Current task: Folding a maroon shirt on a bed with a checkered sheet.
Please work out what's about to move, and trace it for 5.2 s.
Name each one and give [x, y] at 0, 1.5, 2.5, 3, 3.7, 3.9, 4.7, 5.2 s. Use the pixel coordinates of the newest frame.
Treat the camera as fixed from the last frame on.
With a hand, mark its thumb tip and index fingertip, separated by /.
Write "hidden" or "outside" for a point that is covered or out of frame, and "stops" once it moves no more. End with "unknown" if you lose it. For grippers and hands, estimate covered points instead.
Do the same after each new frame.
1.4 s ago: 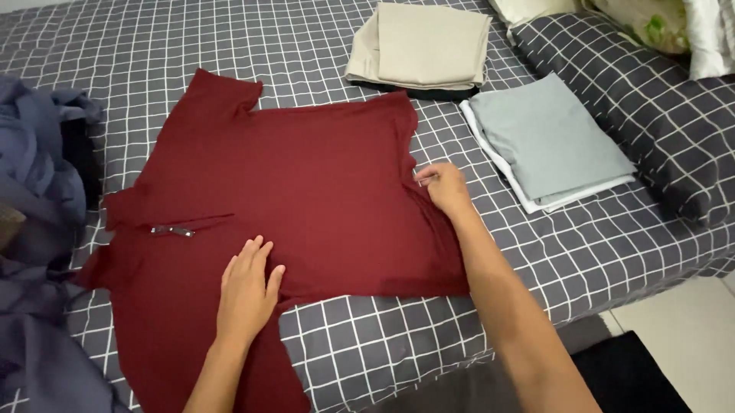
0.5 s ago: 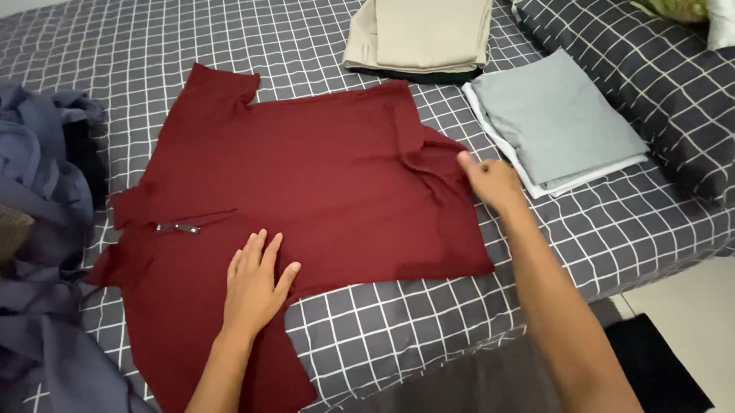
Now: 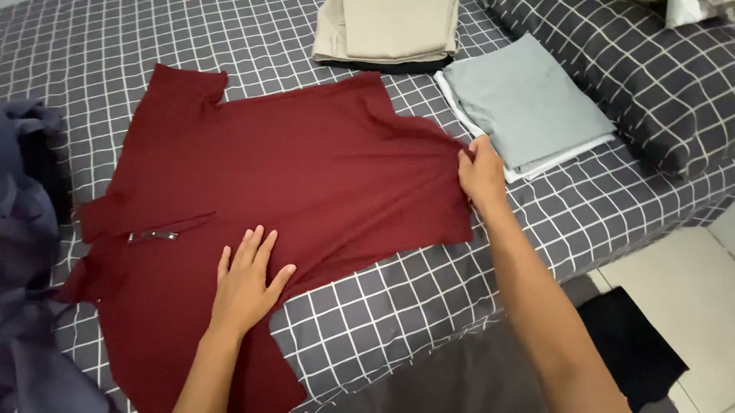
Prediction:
maroon shirt: [264, 201] [270, 206] [279, 188] [285, 158] [294, 137] [288, 133] [293, 139] [293, 143]
left hand: [293, 266]/[275, 235] [344, 290]/[341, 285] [417, 222]/[420, 199] [394, 108]/[401, 104] [374, 63]/[374, 60] [381, 72]/[374, 51] [379, 95]/[380, 75] [380, 98]/[381, 74]
right hand: [462, 152]/[470, 152] [475, 214]/[490, 236] [453, 176]/[470, 189] [430, 151]/[446, 156] [425, 131]/[436, 130] [441, 137]/[458, 129] [403, 95]/[403, 93] [414, 101]/[421, 91]

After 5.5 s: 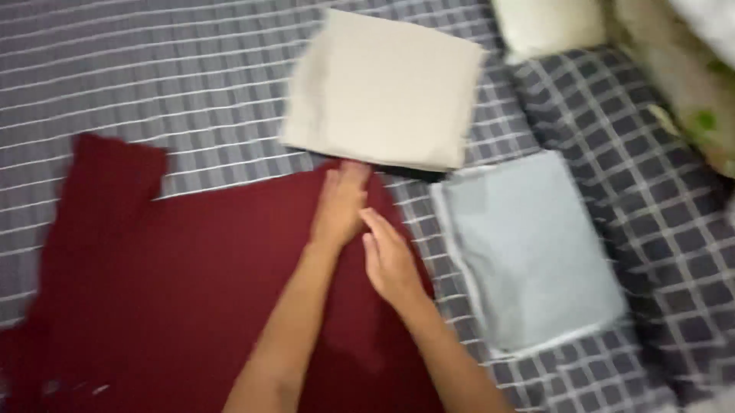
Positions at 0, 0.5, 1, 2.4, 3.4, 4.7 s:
maroon shirt: [207, 310] [207, 310] [207, 310] [147, 351] [158, 364] [211, 289]
left hand: [361, 192]/[368, 168] [80, 293]/[45, 276] [93, 298]/[62, 273] [21, 351]/[32, 368] outside/[37, 407] [117, 186]/[78, 181]
right hand: [370, 236]/[363, 214] [346, 215]/[349, 188] [335, 223]/[337, 194] [62, 347]/[48, 320] outside [352, 171]/[342, 158]

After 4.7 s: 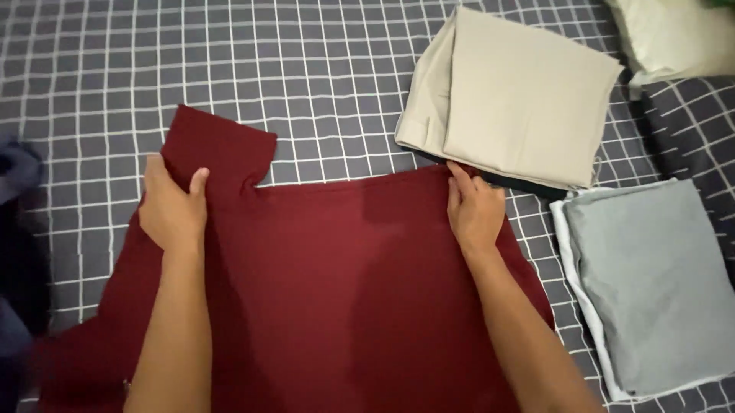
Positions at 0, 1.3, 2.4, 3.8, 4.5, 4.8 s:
maroon shirt: [316, 298] [338, 388] [327, 387] [309, 397] [338, 377] [344, 361]
left hand: [202, 170]/[163, 160] [191, 344]/[177, 324] [103, 282]/[107, 312] [201, 297]/[185, 273] [321, 287]/[314, 262] [318, 300]/[305, 260]
right hand: [455, 179]/[448, 164] [487, 260]/[494, 253] outside/[224, 391] [419, 287]/[427, 263] [476, 257]/[494, 232] [504, 235]/[505, 234]

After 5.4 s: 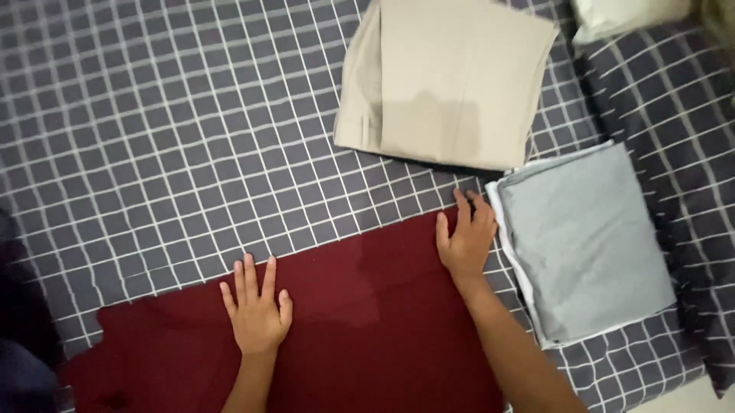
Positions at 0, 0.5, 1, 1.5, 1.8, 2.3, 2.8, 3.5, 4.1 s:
maroon shirt: [316, 333] [305, 337] [305, 337] [305, 337] [305, 337] [312, 364] [307, 351] [313, 406] outside
left hand: [283, 292]/[271, 259] [307, 329]/[289, 299] outside outside outside outside [257, 409]/[254, 390] outside outside
right hand: [443, 214]/[457, 192] [446, 286]/[469, 240] outside/[472, 402] outside outside outside [479, 347]/[483, 336] outside/[482, 411] [451, 406]/[464, 370]

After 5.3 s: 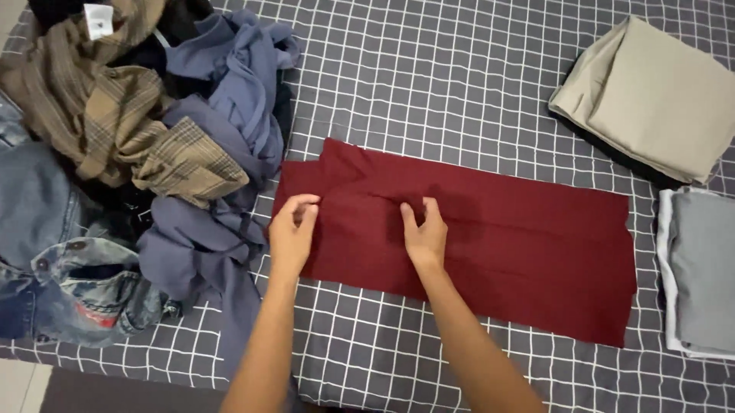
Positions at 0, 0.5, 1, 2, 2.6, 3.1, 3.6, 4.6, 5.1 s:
maroon shirt: [454, 239] [458, 239] [450, 248] [455, 252] [448, 243] [447, 243] [452, 248] [435, 229] [433, 243]
left hand: [313, 206]/[317, 199] [304, 259]/[303, 259] [284, 278]/[284, 279] [429, 301]/[434, 281] [499, 350]/[511, 320] [489, 322]/[494, 295] [464, 285]/[460, 282] [506, 337]/[509, 304] [591, 303]/[565, 279]
right hand: [407, 206]/[416, 203] [390, 232]/[405, 225] [392, 259]/[407, 254] [588, 316]/[605, 323] [609, 312]/[611, 312] [611, 318]/[623, 319] [607, 299]/[611, 298] [606, 316]/[614, 323] [598, 322]/[609, 317]

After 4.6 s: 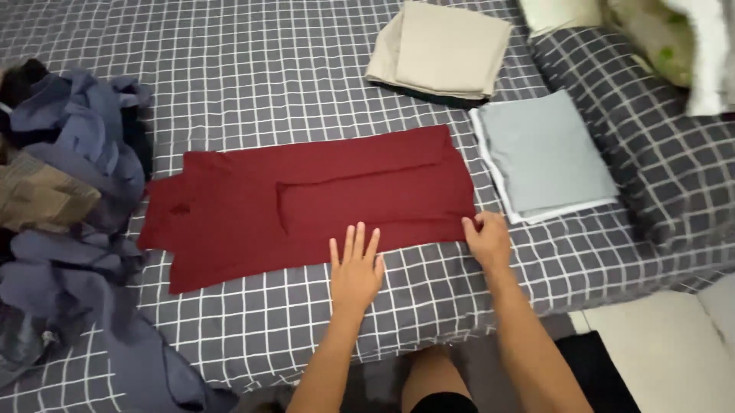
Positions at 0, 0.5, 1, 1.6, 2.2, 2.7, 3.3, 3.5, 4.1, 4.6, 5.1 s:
maroon shirt: [319, 204] [310, 210] [307, 202] [290, 214] [274, 219] [270, 216] [333, 183] [310, 184] [293, 214] [285, 209] [291, 215]
left hand: [381, 258]/[376, 231] [443, 209]/[427, 203] [448, 157]/[430, 147] [314, 164]/[310, 163] [276, 168]/[275, 160] [379, 167]/[348, 164] [373, 102]/[368, 104] [285, 124]/[286, 124] [231, 190]/[220, 181] [248, 187]/[245, 169] [255, 233]/[250, 236]
right hand: [465, 218]/[475, 222] [454, 222]/[469, 219] [444, 225]/[456, 226] [342, 258]/[349, 252] [284, 275]/[295, 265] [360, 240]/[378, 244] [392, 210]/[401, 197] [299, 235]/[303, 210] [244, 277]/[247, 263] [288, 182]/[293, 161] [331, 239]/[367, 218]

